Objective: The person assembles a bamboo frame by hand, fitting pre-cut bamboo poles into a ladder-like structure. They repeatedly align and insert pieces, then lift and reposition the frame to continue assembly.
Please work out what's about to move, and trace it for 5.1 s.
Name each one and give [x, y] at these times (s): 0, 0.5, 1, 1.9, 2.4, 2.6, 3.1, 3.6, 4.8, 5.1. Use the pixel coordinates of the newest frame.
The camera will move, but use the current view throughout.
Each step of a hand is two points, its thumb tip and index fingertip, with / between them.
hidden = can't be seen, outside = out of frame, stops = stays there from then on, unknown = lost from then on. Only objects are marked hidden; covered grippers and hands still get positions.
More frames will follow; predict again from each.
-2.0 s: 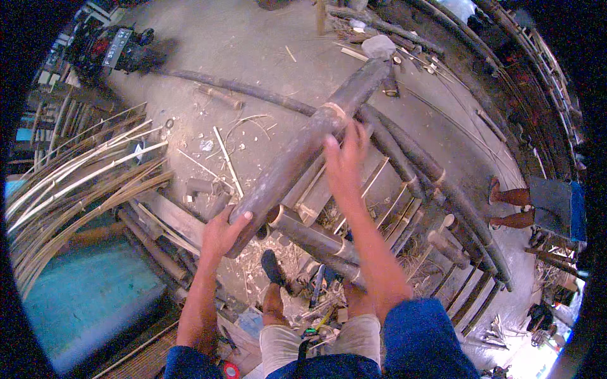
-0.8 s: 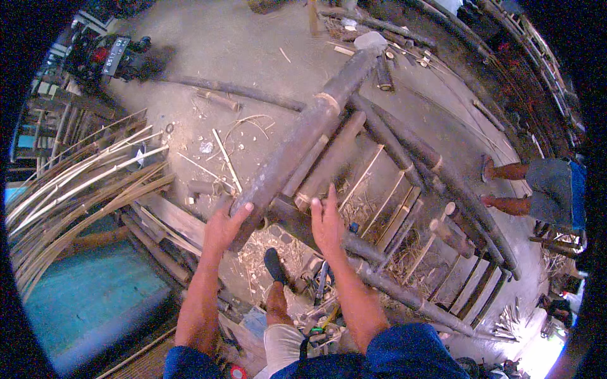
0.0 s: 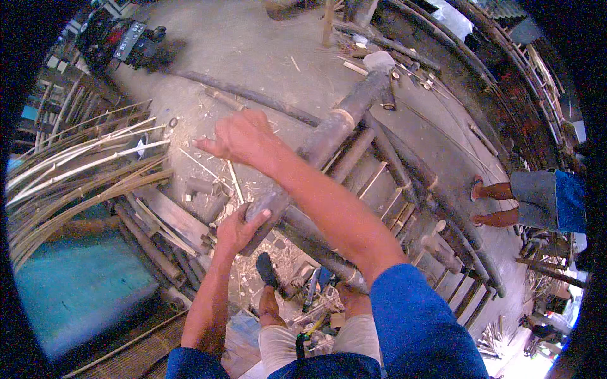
thick dark bamboo pole: [321, 147] [329, 145] [338, 129] [336, 135] [323, 152] [324, 151] [331, 146] [327, 145] [270, 203] [272, 203]
left hand: [267, 214]/[247, 206] [276, 225]/[254, 212] [319, 186]/[290, 159] [321, 182]/[294, 158] [279, 228]/[258, 208] [279, 228]/[257, 210] [285, 227]/[261, 205] [280, 222]/[261, 198] [257, 243]/[256, 207] [250, 236]/[249, 224]
right hand: [203, 152]/[226, 140] [259, 166]/[284, 163] [357, 52]/[370, 56] [333, 75]/[350, 71] [238, 161]/[265, 156] [254, 173]/[281, 170] [273, 162]/[290, 163] [271, 156]/[284, 157] [262, 175]/[268, 160] [268, 181]/[277, 155]

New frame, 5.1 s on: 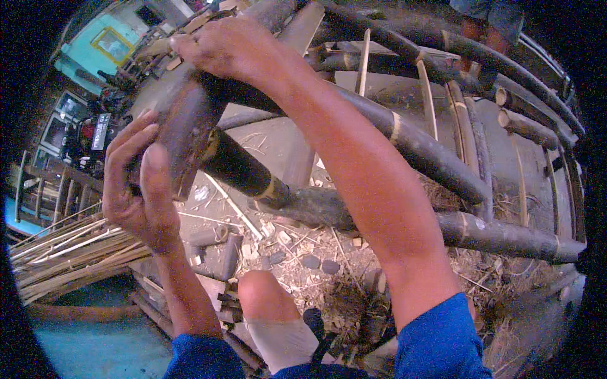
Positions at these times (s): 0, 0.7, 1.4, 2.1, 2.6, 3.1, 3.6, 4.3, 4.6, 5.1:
thick dark bamboo pole: [197, 95] [202, 77] [194, 107] [193, 68] [205, 65] [210, 58] [192, 104] [226, 57] [213, 54] [237, 53]
ladder-like bamboo frame: [472, 142] [472, 142] [472, 142] [465, 154] [468, 140] [466, 135] [472, 140] stops
left hand: [150, 149]/[147, 129] [154, 145]/[154, 119] [139, 148]/[146, 122] [101, 162]/[121, 127] [118, 172]/[117, 141] [125, 175]/[135, 136] [135, 169]/[143, 134] [157, 166]/[161, 143] [163, 169]/[166, 148] [170, 176]/[167, 153]
right hand: [166, 51]/[193, 51] [170, 34]/[188, 19] [119, 78]/[157, 58] [333, 108]/[353, 93] [246, 164]/[251, 172] [231, 115]/[223, 131] [94, 55]/[134, 52] [145, 147]/[190, 122] [142, 131]/[187, 108] [153, 127]/[191, 102]

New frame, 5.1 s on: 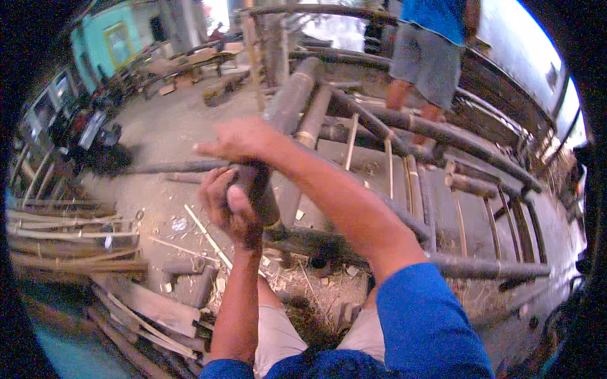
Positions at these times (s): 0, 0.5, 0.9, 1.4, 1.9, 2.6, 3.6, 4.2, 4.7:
thick dark bamboo pole: [283, 114] [275, 130] [275, 130] [275, 130] [281, 113] [298, 107] [290, 113] [286, 103] [292, 104]
ladder-like bamboo frame: [417, 194] [407, 206] [422, 199] [428, 209] [419, 194] stops
wooden club mallet: [471, 186] [471, 186] [471, 186] [471, 186] [471, 186] [471, 186] [490, 157] [443, 171] [409, 232]
left hand: [233, 186]/[228, 169] [272, 218]/[266, 201] [272, 232]/[269, 214] [219, 185]/[205, 162] [240, 171]/[256, 126] [266, 163]/[267, 116] [297, 150]/[283, 106] [294, 124]/[271, 95] [292, 134]/[263, 123]
right hand: [199, 145]/[226, 136] [307, 183]/[306, 152] [410, 248]/[423, 233] [396, 251]/[407, 243] [435, 216]/[438, 215] [444, 174]/[453, 171] [469, 167]/[479, 172] [429, 202]/[453, 193] [398, 268]/[423, 261]

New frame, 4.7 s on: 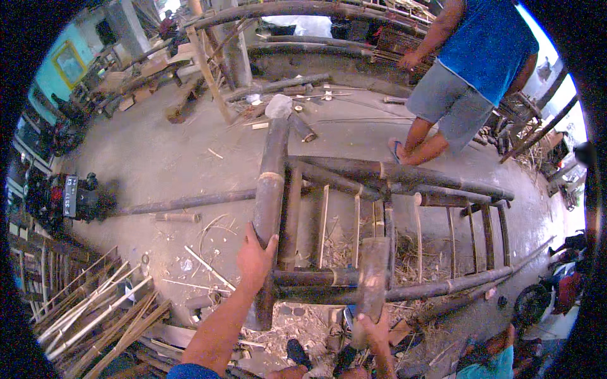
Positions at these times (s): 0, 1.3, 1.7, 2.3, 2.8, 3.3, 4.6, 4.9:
thick dark bamboo pole: [268, 204] [271, 193] [271, 205] [277, 216] [279, 206] [278, 227] [273, 215] [273, 214]
wooden club mallet: [372, 282] [260, 180] [274, 215] [244, 269] [232, 237] [234, 186] [244, 167] [263, 181]
left hand: [275, 238]/[246, 223] [275, 252]/[248, 238] [270, 281]/[246, 273] [275, 308]/[255, 301] [280, 303]/[253, 298] [282, 301]/[254, 298] [274, 295]/[248, 293] [275, 294]/[250, 293]
right hand: [359, 317]/[381, 302] [281, 208]/[281, 163] [295, 246]/[300, 205] [275, 295]/[266, 252] [271, 268]/[260, 217] [273, 218]/[264, 171] [285, 199]/[279, 156] [301, 215]/[297, 172]

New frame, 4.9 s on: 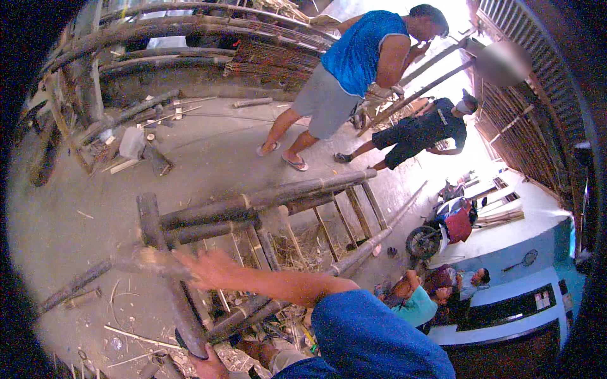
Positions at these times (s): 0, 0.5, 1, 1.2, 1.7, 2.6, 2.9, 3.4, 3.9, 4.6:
thick dark bamboo pole: [169, 280] [176, 294] [190, 301] [190, 299] [188, 297] [186, 291] [187, 289] [189, 296] [174, 276] [151, 295]
ladder-like bamboo frame: [266, 246] [266, 246] [266, 246] [266, 246] [266, 246] [266, 246] [266, 246] [266, 246] [266, 246] [268, 263]
wooden club mallet: [152, 262] [179, 282] [170, 314] [194, 347] [198, 355] [129, 246] [140, 246] [167, 304] [231, 332] [307, 373]
left hand: [210, 344]/[190, 352] [204, 345]/[195, 349] [206, 366]/[211, 359] [207, 366]/[211, 360] [208, 365]/[213, 361] [209, 367]/[213, 362] [209, 365]/[212, 361] [208, 368]/[211, 363] [198, 363]/[200, 364] [141, 303]/[151, 306]
right hand: [198, 283]/[180, 248] [220, 310]/[208, 273] [223, 328]/[196, 295] [238, 340]/[195, 326] [244, 348]/[203, 337] [183, 276]/[155, 233] [186, 264]/[158, 227] [217, 314]/[181, 287] [273, 355]/[260, 321] outside

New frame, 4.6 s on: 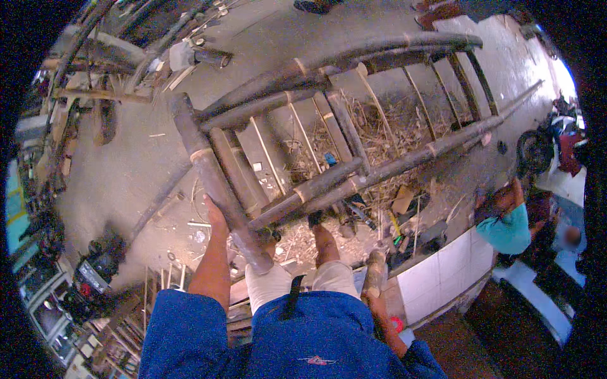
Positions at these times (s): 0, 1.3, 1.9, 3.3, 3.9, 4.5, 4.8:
thick dark bamboo pole: [216, 185] [203, 191] [207, 192] [235, 202] [231, 201] [226, 206] [228, 206]
ladder-like bamboo frame: [341, 133] [350, 122] [352, 118] [354, 143] [350, 137] [350, 146] [353, 143]
wooden club mallet: [376, 273] [342, 265] [328, 262] [278, 298] [305, 292] hidden hidden
left hand: [203, 196]/[219, 196] [206, 160]/[182, 172] [205, 154]/[180, 171] [223, 162]/[197, 156] [213, 143]/[215, 150] [202, 145]/[200, 148] [207, 147]/[200, 151]
right hand: [365, 292]/[373, 290] [334, 286]/[351, 282] [315, 280]/[338, 278] [268, 298]/[270, 300] [302, 298]/[296, 296] [295, 284]/[286, 275] [292, 272]/[282, 264]

